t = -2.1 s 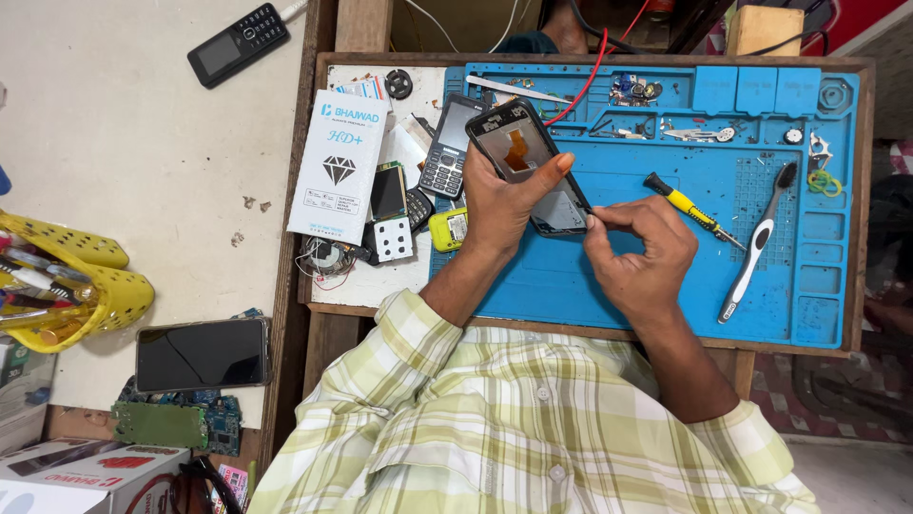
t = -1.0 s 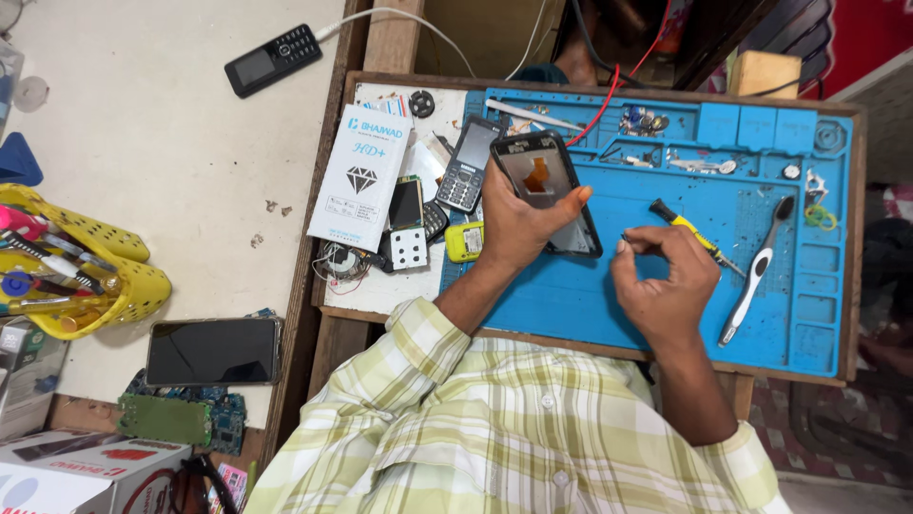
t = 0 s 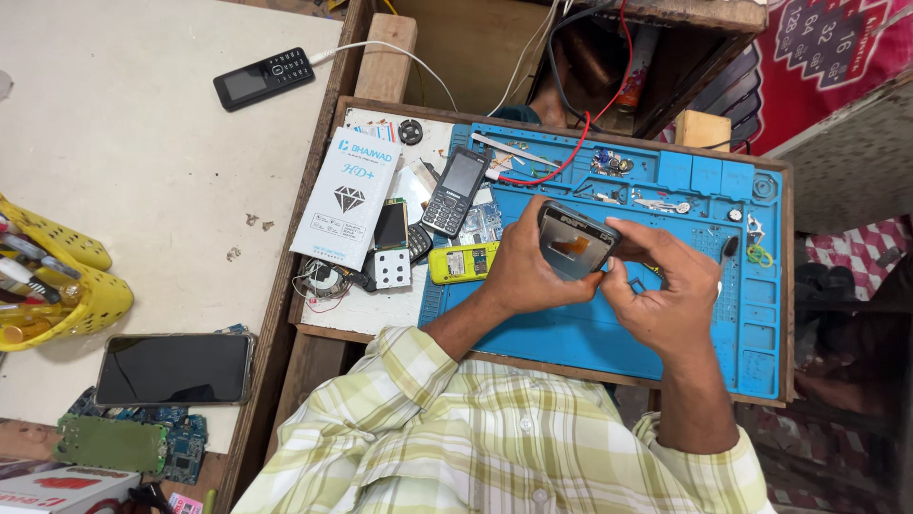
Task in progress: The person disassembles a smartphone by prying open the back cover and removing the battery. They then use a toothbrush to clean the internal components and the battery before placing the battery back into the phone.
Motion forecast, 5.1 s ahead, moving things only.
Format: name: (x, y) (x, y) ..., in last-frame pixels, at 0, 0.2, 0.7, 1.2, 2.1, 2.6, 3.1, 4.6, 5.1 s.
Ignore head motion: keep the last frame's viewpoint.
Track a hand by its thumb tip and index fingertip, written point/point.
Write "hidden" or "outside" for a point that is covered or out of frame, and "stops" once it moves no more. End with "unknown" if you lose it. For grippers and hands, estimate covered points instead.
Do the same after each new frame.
black smartphone without back cover: (575, 243) (581, 246) (600, 270) (606, 285) (523, 247) (523, 249) (544, 262) (566, 255) (580, 264)
left hand: (602, 275)/(568, 216) (603, 282)/(569, 225) (609, 308)/(587, 245) (609, 319)/(593, 259) (488, 218)/(590, 185) (487, 218)/(589, 188) (564, 265)/(576, 172) (596, 292)/(559, 222) (603, 300)/(572, 230)
right hand: (613, 261)/(615, 219) (619, 261)/(620, 227) (645, 289)/(642, 260) (658, 308)/(640, 279) (644, 260)/(661, 247) (639, 265)/(654, 251) (632, 263)/(649, 246) (600, 287)/(605, 278) (642, 266)/(637, 253)

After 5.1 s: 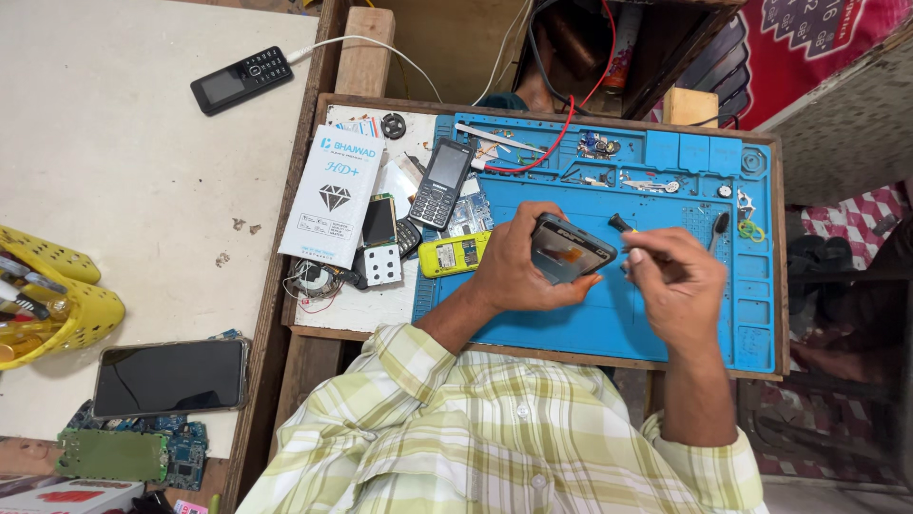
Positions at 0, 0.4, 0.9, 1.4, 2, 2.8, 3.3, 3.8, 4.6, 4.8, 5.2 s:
black smartphone without back cover: (571, 250) (571, 251) (576, 251) (573, 250) (575, 248) (588, 250) (591, 258) (596, 258) (587, 246) (591, 251) (587, 241)
left hand: (596, 285)/(560, 216) (595, 283)/(559, 218) (597, 283)/(561, 218) (598, 283)/(559, 218) (599, 278)/(560, 217) (605, 280)/(575, 218) (618, 288)/(591, 230) (624, 288)/(593, 237) (620, 272)/(580, 232) (618, 279)/(583, 237) (616, 265)/(578, 227)
right hand: (634, 248)/(628, 235) (645, 260)/(651, 251) (629, 261)/(633, 250) (623, 263)/(626, 252) (621, 263)/(622, 252) (651, 251)/(652, 240) (617, 241)/(617, 228) (623, 240)/(619, 228) (600, 239)/(596, 232) (602, 249)/(606, 241) (601, 236)/(593, 220)

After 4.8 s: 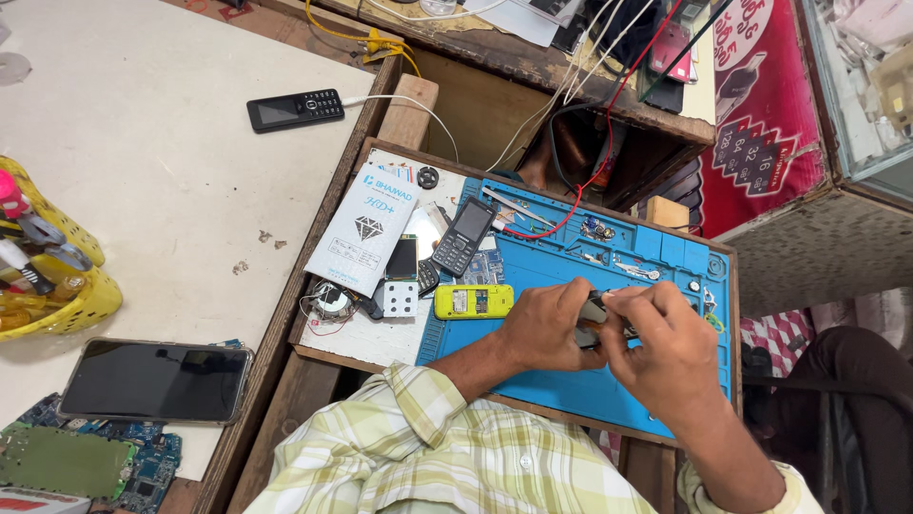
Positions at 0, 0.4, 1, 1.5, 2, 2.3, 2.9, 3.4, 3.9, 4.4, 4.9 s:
black smartphone without back cover: (591, 317) (587, 308) (606, 316) (612, 324) (604, 324) (601, 319) (587, 296) (583, 301) (605, 333) (604, 332) (612, 349)
left hand: (607, 348)/(581, 304) (606, 334)/(578, 295) (613, 352)/(588, 302) (617, 353)/(596, 309) (613, 348)/(595, 309) (618, 343)/(594, 306) (602, 329)/(573, 278) (601, 337)/(575, 277) (601, 368)/(598, 309) (600, 369)/(592, 313) (601, 378)/(598, 326)
right hand: (606, 316)/(612, 309) (602, 305)/(600, 289) (622, 298)/(620, 285) (636, 316)/(636, 302) (624, 312)/(625, 306) (620, 315)/(617, 297) (681, 312)/(692, 299) (600, 335)/(605, 324) (646, 363)/(641, 331) (640, 366)/(638, 326) (645, 384)/(638, 338)

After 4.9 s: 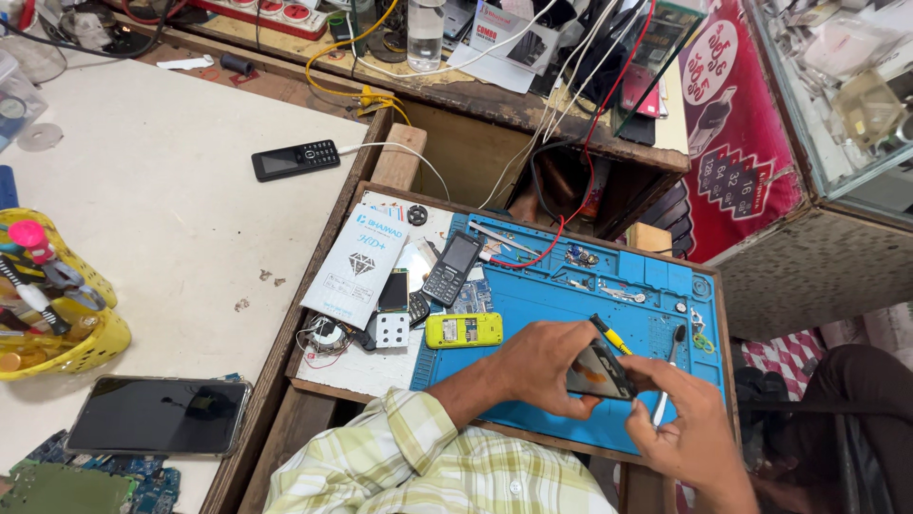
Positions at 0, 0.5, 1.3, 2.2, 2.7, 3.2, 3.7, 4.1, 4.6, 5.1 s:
black smartphone without back cover: (601, 371) (608, 389) (604, 386) (607, 388) (613, 392) (651, 329) (546, 304) stops
left hand: (593, 401)/(585, 349) (595, 414)/(595, 371) (595, 411)/(592, 370) (599, 414)/(641, 321) (605, 416)/(647, 335) (604, 365)/(555, 266) (581, 332)/(516, 253) (581, 328)/(522, 250) (582, 328)/(523, 250) (582, 333)/(516, 249)
right hand: (635, 405)/(625, 359) (644, 417)/(628, 360) (633, 400)/(625, 354) (634, 388)/(625, 351) (635, 401)/(624, 354) (709, 374)/(704, 360) (565, 371)/(576, 346) (569, 367)/(578, 342) stops

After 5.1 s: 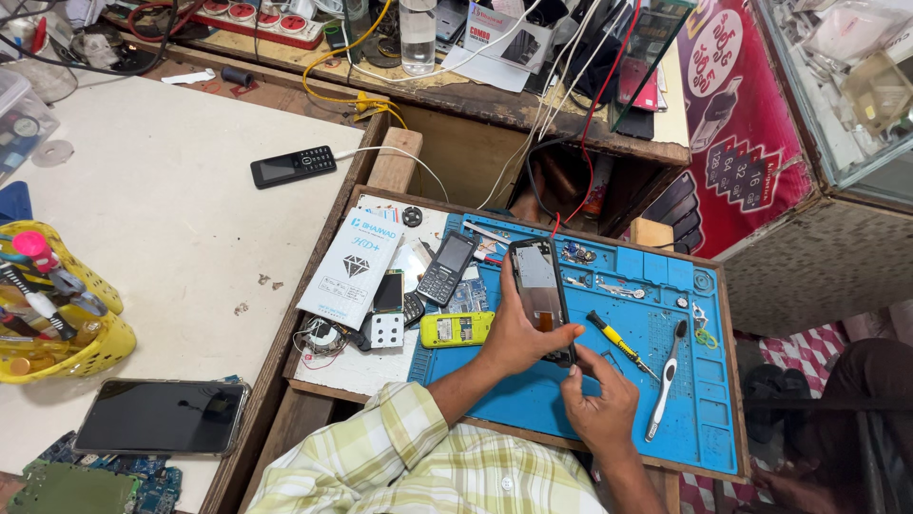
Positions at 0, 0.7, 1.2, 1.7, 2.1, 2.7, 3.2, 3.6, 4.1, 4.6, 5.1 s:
black smartphone without back cover: (542, 301) (552, 309) (563, 312) (576, 317) (577, 322) (566, 318) (569, 315) (576, 313) (581, 318) (581, 320) (548, 319)
left hand: (579, 331)/(511, 247) (585, 348)/(521, 248) (586, 355)/(533, 250) (586, 366)/(548, 256) (584, 367)/(551, 260) (583, 363)/(549, 261) (573, 361)/(545, 257) (580, 367)/(550, 260) (583, 372)/(557, 265) (579, 374)/(559, 267) (526, 317)/(581, 295)
right hand: (572, 367)/(578, 344) (576, 375)/(579, 353) (577, 372)/(584, 337) (579, 370)/(597, 330) (574, 369)/(600, 327) (588, 335)/(603, 285) (591, 326)/(601, 287) (597, 327)/(608, 298) (609, 319)/(621, 286) (611, 319)/(618, 287) (607, 328)/(616, 305)

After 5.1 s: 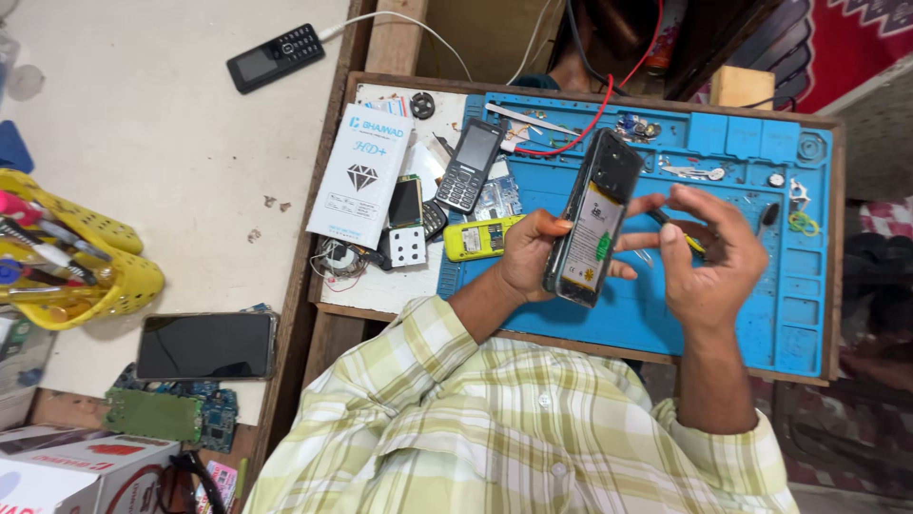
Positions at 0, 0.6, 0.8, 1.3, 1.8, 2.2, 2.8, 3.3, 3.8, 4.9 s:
black smartphone without back cover: (593, 218) (584, 203) (584, 209) (586, 218) (587, 223) (583, 220) (604, 238) (615, 259) (617, 258) (611, 268)
yellow and black screwdriver: (690, 240) (690, 240) (690, 240) (690, 240) (690, 240) (690, 240) (754, 202) (718, 245) (717, 241) (668, 216)
left hand: (565, 219)/(637, 184) (546, 178)/(614, 148) (532, 158)/(612, 153) (536, 163)/(613, 160) (530, 178)/(614, 173) (555, 184)/(620, 171) (572, 177)/(642, 190) (577, 184)/(659, 214) (579, 184)/(661, 213) (601, 189)/(658, 230)
right hand: (669, 223)/(683, 194) (569, 293)/(575, 268) (579, 297)/(587, 273) (587, 297)/(596, 281) (583, 297)/(592, 285) (665, 247)/(685, 234) (738, 226)/(756, 202) (674, 241)/(801, 243) (670, 235)/(785, 240) (656, 238)/(717, 203)

